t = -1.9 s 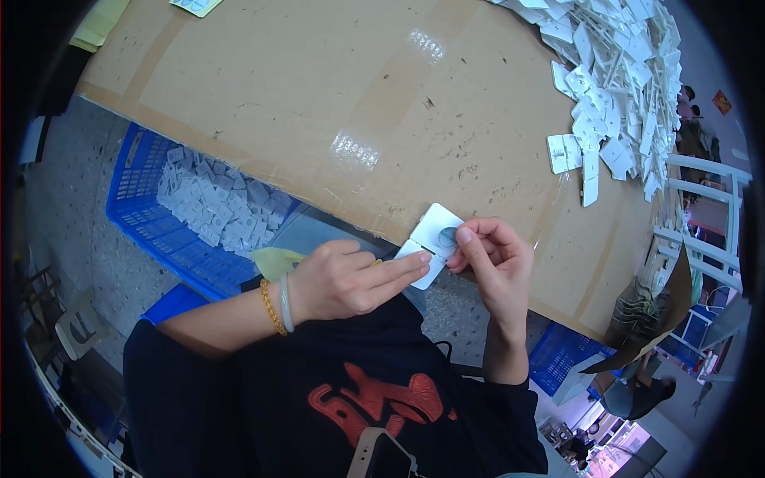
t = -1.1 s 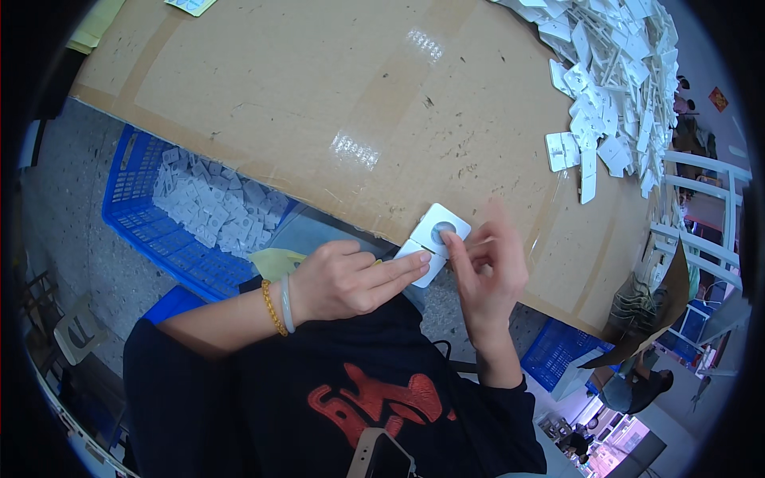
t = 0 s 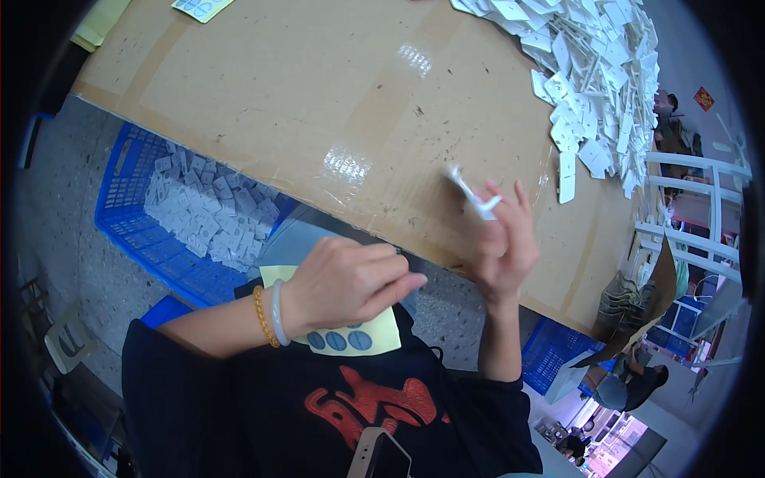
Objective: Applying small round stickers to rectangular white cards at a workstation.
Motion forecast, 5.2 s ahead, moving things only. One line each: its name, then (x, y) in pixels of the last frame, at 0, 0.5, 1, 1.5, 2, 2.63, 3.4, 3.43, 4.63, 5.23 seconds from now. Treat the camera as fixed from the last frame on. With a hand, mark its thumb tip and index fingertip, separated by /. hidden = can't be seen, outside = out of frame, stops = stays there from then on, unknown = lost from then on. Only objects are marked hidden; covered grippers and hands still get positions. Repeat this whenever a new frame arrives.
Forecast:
white rectangular card: (471, 194) (462, 181) (445, 202) (420, 194) stops
white rectangular card: (567, 177) (567, 177) (567, 177) (473, 204) (476, 209) (476, 209) (473, 206) (470, 208) (450, 247) (178, 176)
yellow sheet of round stickers: (341, 320) (341, 303) (310, 269) (292, 264) (418, 289) (403, 302) (332, 275) (329, 276) (318, 268) (354, 310)
round gray sticker: hidden hidden hidden hidden hidden (440, 267) (529, 242) (517, 233) (459, 232) hidden
left hand: (415, 285)/(393, 279) (435, 288)/(439, 273) (429, 250)/(448, 219) (409, 241)/(424, 214) (448, 242)/(435, 224) (424, 265)/(424, 260) (446, 269)/(469, 237) (439, 263)/(464, 230) (408, 282)/(446, 261) (406, 280)/(397, 275)
right hand: (480, 210)/(478, 197) (493, 169)/(498, 166) (519, 184)/(528, 175) (490, 220)/(475, 204) (440, 290)/(458, 253) (441, 275)/(450, 258) (540, 258)/(538, 253) (533, 248)/(530, 243) (466, 234)/(480, 222) (394, 284)/(400, 197)

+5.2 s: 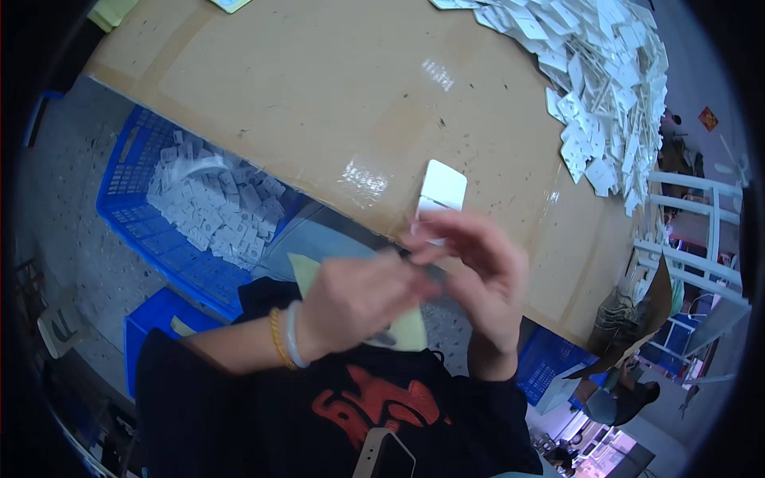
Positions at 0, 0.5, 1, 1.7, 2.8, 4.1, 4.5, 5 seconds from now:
white rectangular card: (440, 200) (440, 200) (440, 200) (440, 200) (422, 235) hidden hidden hidden
yellow sheet of round stickers: (371, 313) (396, 306) (384, 309) (392, 297) (287, 290) (245, 257) (334, 310) (358, 293)
round gray sticker: hidden (450, 275) (440, 260) (447, 299) (432, 225) hidden hidden hidden
white rectangular card: hidden hidden hidden hidden hidden hidden (515, 180) (447, 200)
left hand: (423, 286)/(414, 281) (427, 278)/(441, 249) (422, 260)/(432, 251) (417, 223)/(421, 214) (388, 267)/(420, 261) (274, 240)/(281, 226) (399, 282)/(392, 270) (409, 246)/(444, 214)
right hand: (418, 289)/(427, 206) (439, 278)/(442, 254) (456, 262)/(460, 247) (458, 311)/(467, 307) (447, 217)/(439, 218) (555, 123)/(581, 117) (524, 183)/(522, 142) (491, 197)/(484, 172)

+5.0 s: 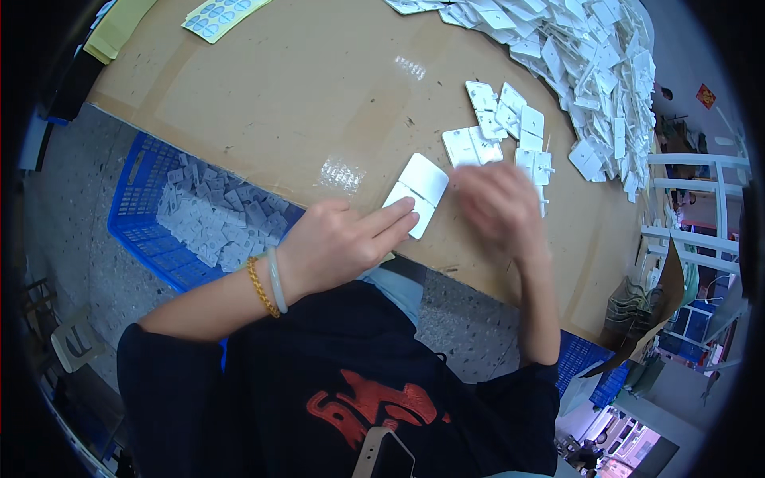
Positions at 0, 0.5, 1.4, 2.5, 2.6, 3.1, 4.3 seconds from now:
yellow sheet of round stickers: (343, 292) (366, 274) (303, 273) (365, 309) (368, 298) (373, 283) (401, 265)
white rectangular card: (416, 195) (392, 192) (396, 188) stops
white rectangular card: (472, 148) (447, 208) (440, 204) stops
white rectangular card: (485, 110) (485, 110) (479, 220) (477, 210) stops
white rectangular card: (533, 166) (533, 166) (533, 166) (524, 168) (507, 149) (488, 215) (497, 155)
left hand: (392, 245)/(421, 211) (395, 244)/(399, 193) (422, 270)/(433, 226) (433, 287)/(405, 283) (431, 268)/(407, 266) (410, 215)/(407, 208) (407, 249)/(410, 237)
right hand: (473, 192)/(460, 167) (473, 186)/(464, 204) (504, 222)/(512, 216) (539, 179)/(556, 164) (522, 179)/(526, 166) (498, 220)/(513, 184) (441, 247)/(451, 219)

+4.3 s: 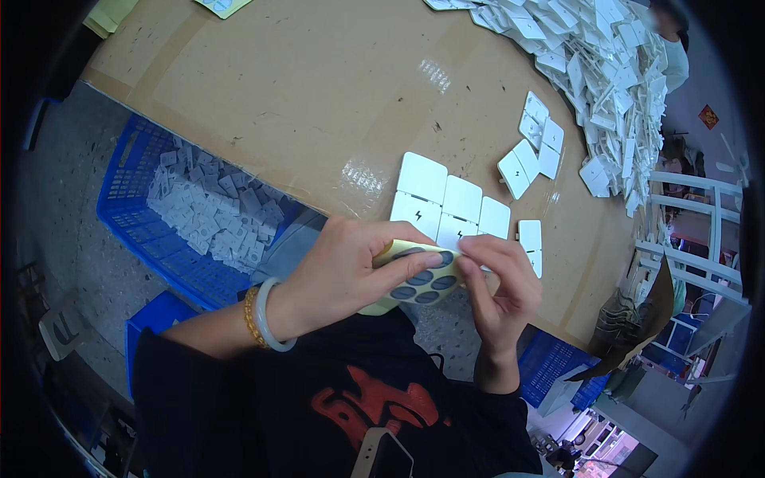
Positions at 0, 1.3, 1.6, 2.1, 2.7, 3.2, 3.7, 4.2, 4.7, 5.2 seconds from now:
yellow sheet of round stickers: (418, 277) (244, 250) (249, 247) (250, 244) (251, 241) (307, 262) (382, 286) (398, 295) (387, 294) (398, 293)
round gray sticker: (442, 258) hidden (411, 232) (404, 232) (405, 226) (255, 224) hidden hidden hidden hidden
white rectangular card: (418, 197) (398, 241) (394, 243) (393, 244) (397, 240) (252, 237) hidden hidden hidden hidden
white rectangular card: (459, 215) (459, 215) (459, 215) (459, 215) (459, 215) (479, 177) (426, 208) stops
left hand: (428, 263)/(430, 249) (365, 272)/(399, 255) (364, 274)/(397, 263) (364, 278)/(398, 268) (367, 272)/(399, 262) (237, 267)/(246, 247) (401, 217)/(394, 215) (406, 257)/(406, 254) (406, 244)/(394, 263) (414, 248)/(400, 269)
right hand: (458, 260)/(472, 233) (464, 265)/(494, 238) (428, 226)/(422, 225) (418, 222)/(414, 226) (412, 230)/(424, 216) (457, 222)/(461, 193) (450, 256)/(445, 235) (432, 271)/(436, 253) (416, 282)/(418, 264) (432, 274)/(434, 259)

